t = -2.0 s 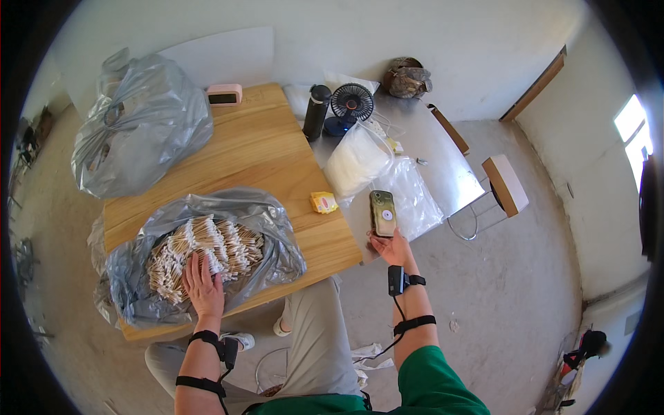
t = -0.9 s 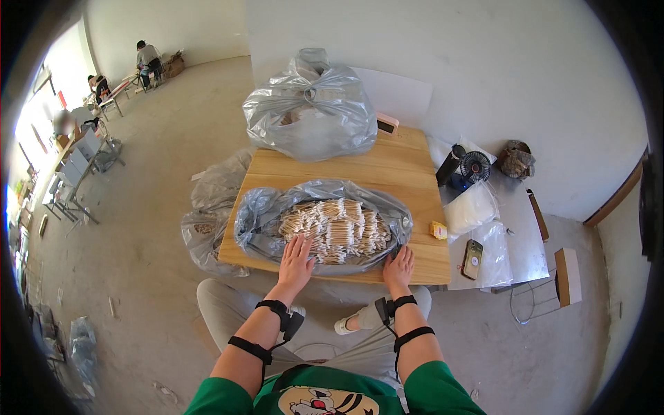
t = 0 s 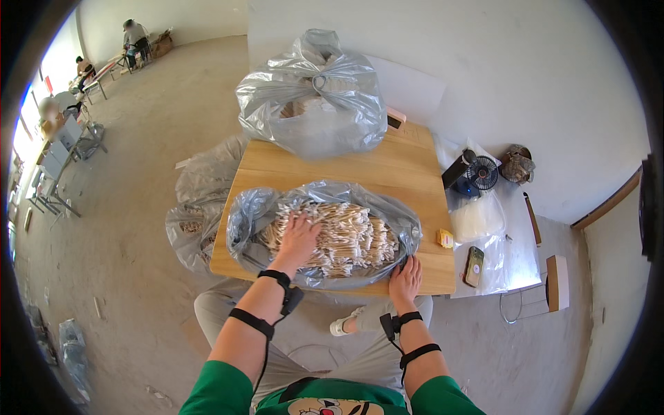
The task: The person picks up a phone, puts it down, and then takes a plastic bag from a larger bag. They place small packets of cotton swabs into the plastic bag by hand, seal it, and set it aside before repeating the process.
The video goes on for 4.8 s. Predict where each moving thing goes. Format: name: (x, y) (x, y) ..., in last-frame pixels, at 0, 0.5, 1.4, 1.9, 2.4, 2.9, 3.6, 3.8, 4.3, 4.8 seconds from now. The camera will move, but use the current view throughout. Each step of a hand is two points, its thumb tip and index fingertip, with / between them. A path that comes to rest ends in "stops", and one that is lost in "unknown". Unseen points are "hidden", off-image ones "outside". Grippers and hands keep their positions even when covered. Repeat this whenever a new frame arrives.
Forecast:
open gray plastic bag: (324, 236) (321, 234) (328, 212) (327, 238) stops
pile of loose cotton swabs: (332, 238) (327, 238) (328, 224) (327, 232) (320, 240) (329, 242) stops
left hand: (313, 235)/(317, 226) (290, 237)/(294, 220) (225, 201)/(215, 197) (337, 251)/(347, 239) (322, 267)/(330, 250) (313, 268)/(316, 244) stops
right hand: (398, 266)/(412, 256) (402, 252)/(421, 244) (425, 216)/(427, 212) (362, 251)/(360, 236) (370, 252)/(368, 237) (465, 274)/(479, 271) (488, 272)/(476, 264) (490, 273)/(477, 265) (491, 272)/(477, 264) (497, 270)/(478, 261)

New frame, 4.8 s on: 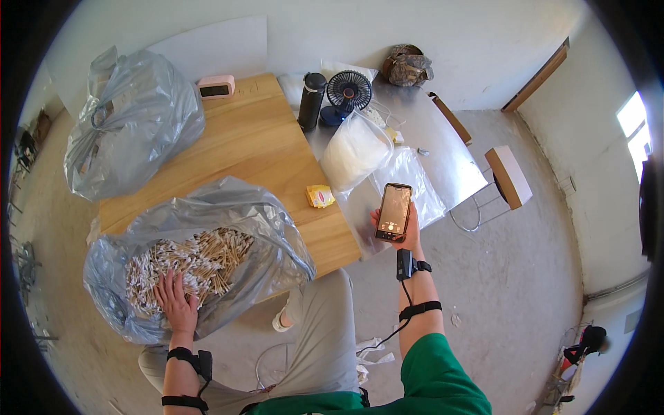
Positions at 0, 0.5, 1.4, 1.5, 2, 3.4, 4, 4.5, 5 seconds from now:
smartphone in green case: (394, 212) (384, 213) (379, 217) (378, 217) (379, 217) (374, 218) (379, 212) (390, 192) (379, 191)
right hand: (416, 202)/(387, 200) (396, 210)/(381, 205) (385, 236)/(379, 215) (385, 236)/(378, 216) (383, 235)/(378, 215) (383, 228)/(373, 219) (397, 219)/(375, 211) (398, 193)/(390, 191) (373, 200)/(387, 189)

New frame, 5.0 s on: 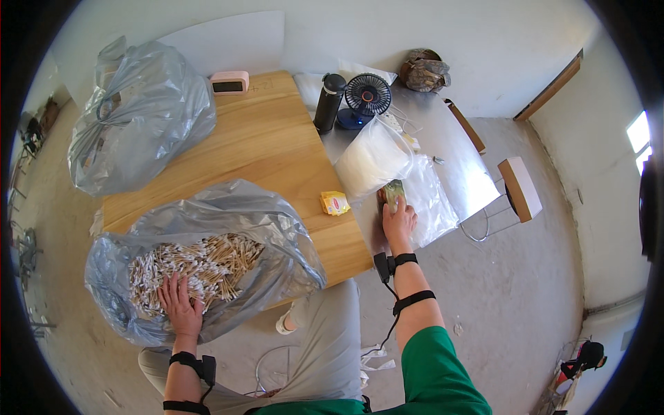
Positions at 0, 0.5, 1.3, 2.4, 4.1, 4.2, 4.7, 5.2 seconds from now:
left hand: (196, 297)/(184, 278) (196, 299)/(184, 279) (198, 299)/(185, 279) (203, 298)/(189, 278) (158, 286)/(145, 266) (164, 287)/(154, 266) (132, 230)/(135, 224) (133, 137)/(113, 135)
right hand: (387, 207)/(402, 197) (382, 211)/(401, 198) (382, 212)/(402, 196) (384, 211)/(407, 197) (241, 242)/(238, 220) (245, 245)/(244, 220) (244, 253)/(242, 231) (241, 259)/(240, 238)

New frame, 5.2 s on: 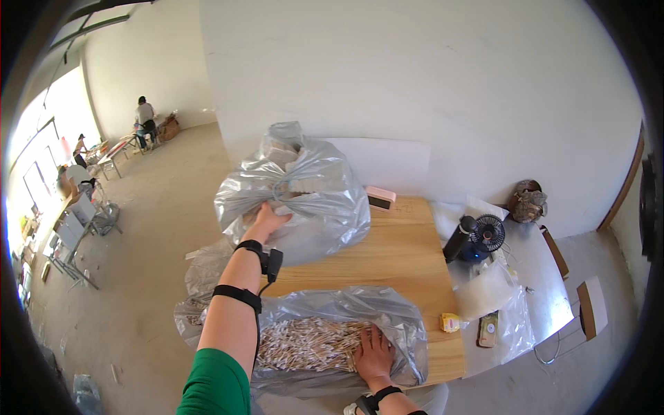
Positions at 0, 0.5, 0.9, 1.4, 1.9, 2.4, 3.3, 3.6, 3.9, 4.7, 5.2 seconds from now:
clear zip plastic bag: hidden (284, 207) (234, 205) (277, 313) (306, 339) (318, 358) (327, 353) stops
stack of cotton swab packets: hidden (284, 207) (234, 205) (275, 313) (302, 341) (319, 365) (327, 359) stops
left hand: (291, 216)/(268, 203) (295, 219)/(273, 194) (206, 201)/(189, 197) (230, 322)/(241, 311) (266, 342)/(282, 337) (323, 342)/(323, 348) (334, 359)/(325, 361) (332, 361)/(325, 362) stops
right hand: (360, 348)/(365, 331) (359, 346)/(363, 330) (360, 343)/(365, 326) (352, 333)/(344, 332) (349, 349)/(355, 351) (329, 355)/(335, 357) (334, 366)/(338, 354) stops

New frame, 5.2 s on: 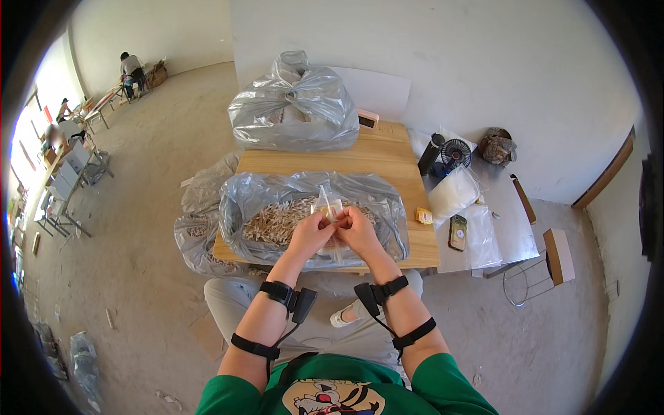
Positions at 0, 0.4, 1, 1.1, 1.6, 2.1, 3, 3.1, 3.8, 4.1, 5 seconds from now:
clear zip plastic bag: (329, 218) (329, 217) (327, 217) (326, 215) (328, 211) (321, 211) (323, 201) (313, 194) (286, 178) (291, 181) (286, 167)
stack of cotton swab packets: (329, 223) (329, 222) (327, 222) (326, 222) (328, 217) (322, 215) (327, 199) (317, 193) (286, 178) (291, 182) (284, 177)
left hand: (333, 226)/(326, 228) (331, 225)/(327, 226) (331, 223)/(325, 226) (327, 219)/(322, 222) (308, 195)/(291, 189) (295, 186)/(303, 192) (268, 205)/(270, 197) (264, 190)/(265, 177) (276, 159)/(274, 151) (282, 163)/(280, 153) (262, 132)/(260, 135)
right hand: (335, 228)/(339, 218) (336, 228)/(340, 218) (335, 225)/(339, 218) (335, 220)/(339, 211) (349, 192)/(353, 180) (352, 195)/(357, 190) (355, 199)/(357, 198) (342, 194)/(350, 191) (294, 183)/(299, 153) (314, 188)/(327, 174) (320, 148)/(324, 147)

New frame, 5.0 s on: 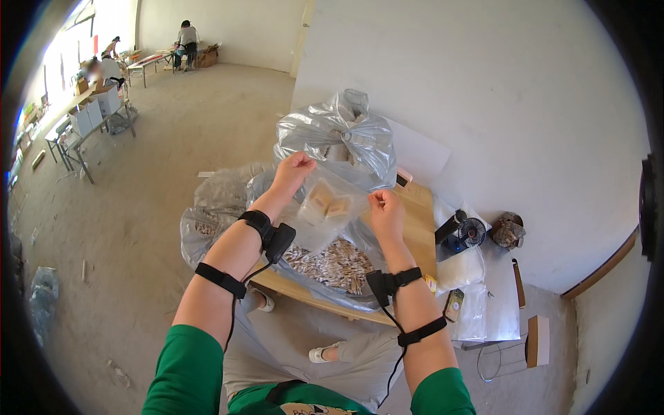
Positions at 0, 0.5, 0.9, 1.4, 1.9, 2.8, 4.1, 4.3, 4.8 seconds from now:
clear zip plastic bag: (329, 205) (329, 201) (323, 200) (313, 186) (309, 183) (343, 171) (398, 279) (417, 288) (412, 292)
stack of cotton swab packets: (324, 215) (323, 215) (319, 214) (305, 207) (303, 213) (305, 229) (344, 248) stops
left hand: (316, 163)/(313, 166) (326, 154)/(320, 159) (300, 147)/(303, 149) (284, 206)/(283, 203) (281, 212)/(291, 220) (279, 212)/(278, 214) (365, 246)/(366, 248) (385, 254)/(382, 254) (371, 268)/(367, 260)
right hand: (367, 199)/(371, 199) (362, 182)/(374, 176) (344, 168)/(347, 170) (325, 150)/(327, 153) (330, 144)/(332, 145) (391, 148)/(389, 157) (393, 322)/(401, 316) (410, 329)/(416, 328) (452, 322)/(447, 323)

